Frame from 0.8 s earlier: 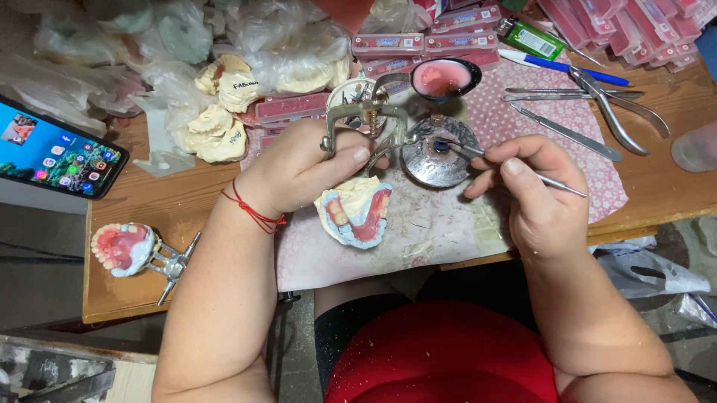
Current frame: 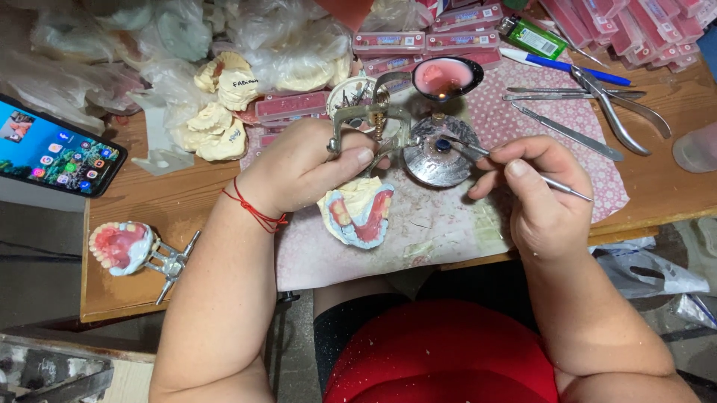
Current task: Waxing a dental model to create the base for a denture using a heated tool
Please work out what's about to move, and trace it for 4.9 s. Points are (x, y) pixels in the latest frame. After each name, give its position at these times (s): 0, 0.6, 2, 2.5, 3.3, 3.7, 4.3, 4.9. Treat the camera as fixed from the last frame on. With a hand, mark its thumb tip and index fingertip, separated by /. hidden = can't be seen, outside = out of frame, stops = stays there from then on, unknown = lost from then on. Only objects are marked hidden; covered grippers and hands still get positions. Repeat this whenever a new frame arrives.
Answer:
thin metal wax spatula: (516, 168) (517, 169) (462, 233) (458, 232) (452, 238) (460, 239) (536, 97) (525, 96)
left hand: (369, 157)/(373, 175) (369, 157)/(375, 173) (370, 157)/(372, 175) (371, 158)/(364, 173) (369, 154)/(371, 179) (365, 152)/(375, 175) (364, 150)/(367, 166) (364, 150)/(360, 166)
right hand: (508, 165)/(501, 157) (510, 164)/(502, 158) (457, 246)/(435, 229) (451, 246)/(430, 229) (447, 252)/(430, 244) (455, 252)/(436, 242) (546, 82)/(524, 87) (538, 86)/(512, 85)

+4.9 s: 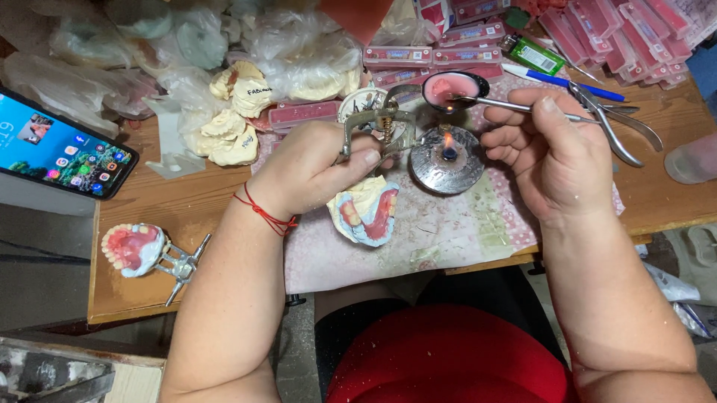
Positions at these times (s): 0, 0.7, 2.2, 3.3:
thin metal wax spatula: (527, 109) (521, 152) (458, 211) (473, 204)
left hand: (375, 156)/(370, 172) (373, 152)/(351, 166) (375, 153)/(341, 161) (370, 150)/(377, 168)
right hand: (540, 100)/(515, 98) (538, 141)/(512, 144) (461, 221)/(443, 206) (490, 198)/(469, 201)

